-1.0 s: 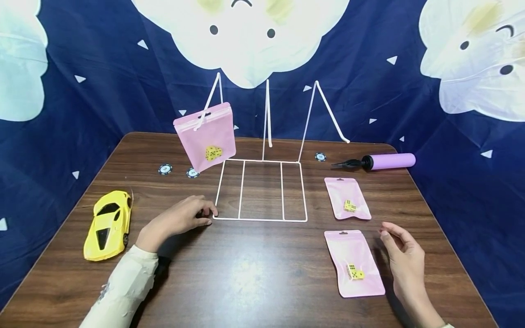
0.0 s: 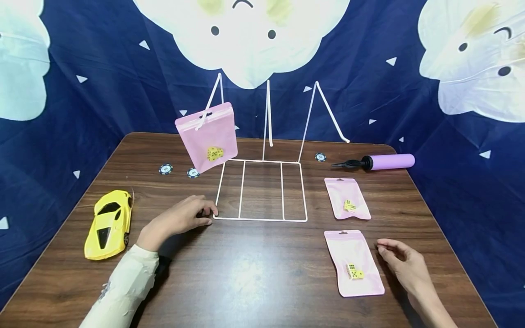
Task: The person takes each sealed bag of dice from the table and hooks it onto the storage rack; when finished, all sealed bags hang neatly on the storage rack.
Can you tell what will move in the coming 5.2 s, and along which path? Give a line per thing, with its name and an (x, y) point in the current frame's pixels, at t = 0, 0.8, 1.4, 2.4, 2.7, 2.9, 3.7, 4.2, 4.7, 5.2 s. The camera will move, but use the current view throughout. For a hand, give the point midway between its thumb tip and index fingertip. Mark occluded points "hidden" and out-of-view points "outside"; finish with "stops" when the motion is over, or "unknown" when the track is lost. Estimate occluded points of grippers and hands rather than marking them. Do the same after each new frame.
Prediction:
pink sealed bag of dice: (354, 262) (354, 262) (353, 263) (363, 252) (374, 240) (380, 233) (394, 206) (398, 199) (400, 197) (392, 194)
right hand: (373, 246) (363, 247) (363, 251) (378, 242) (390, 230) (399, 225) (416, 208) (424, 200) (425, 198) (418, 195)

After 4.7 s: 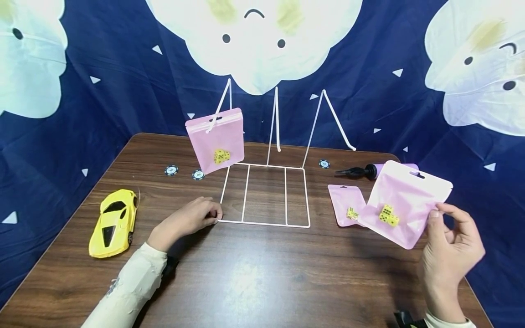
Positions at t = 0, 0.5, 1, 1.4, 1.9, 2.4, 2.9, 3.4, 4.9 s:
pink sealed bag of dice: (404, 205) (397, 202) (391, 199) (392, 199) (384, 196) (372, 193) (357, 189) (339, 184) (305, 182)
right hand: (430, 206) (423, 204) (418, 200) (419, 200) (411, 196) (398, 191) (382, 186) (363, 179) (328, 174)

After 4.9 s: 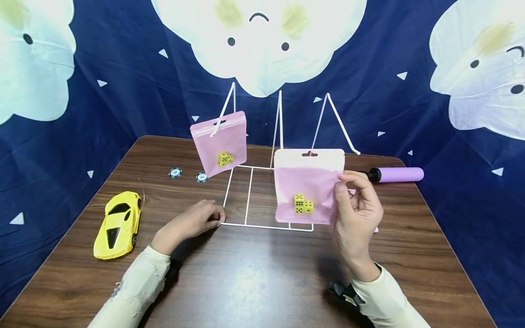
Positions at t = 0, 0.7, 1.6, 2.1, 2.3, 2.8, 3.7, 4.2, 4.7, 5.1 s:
pink sealed bag of dice: (308, 187) (290, 186) (285, 183) (281, 165) stops
right hand: (332, 179) (313, 177) (305, 174) (309, 168) (311, 167) (311, 166) (320, 171) (333, 176) (338, 181) (345, 183)

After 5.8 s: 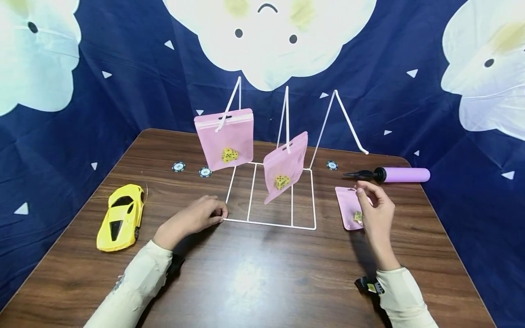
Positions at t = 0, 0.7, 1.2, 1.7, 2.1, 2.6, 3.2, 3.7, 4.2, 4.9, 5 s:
pink sealed bag of dice: (353, 209) (353, 209) (353, 209) (353, 209) (353, 209) (353, 209) (361, 210) (365, 210) (376, 200) (400, 191) (404, 190)
right hand: (353, 187) (362, 190) (370, 194) (374, 199) (377, 205) (374, 213) (370, 214) (373, 212) (385, 203) (408, 195) (412, 194)

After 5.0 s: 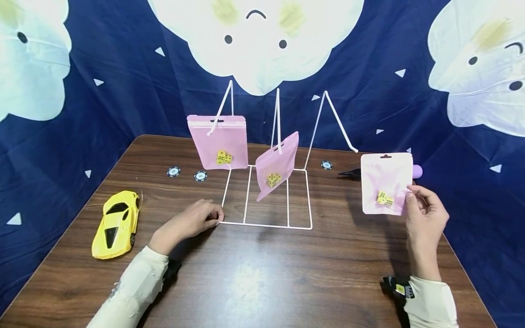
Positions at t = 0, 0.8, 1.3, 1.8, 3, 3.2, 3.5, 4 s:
pink sealed bag of dice: (386, 184) (396, 177) (395, 177) (387, 180) (354, 182) (353, 182) (350, 181) (345, 179)
right hand: (404, 190) (412, 186) (408, 186) (399, 189) (368, 188) (368, 189) (366, 188) (361, 187)

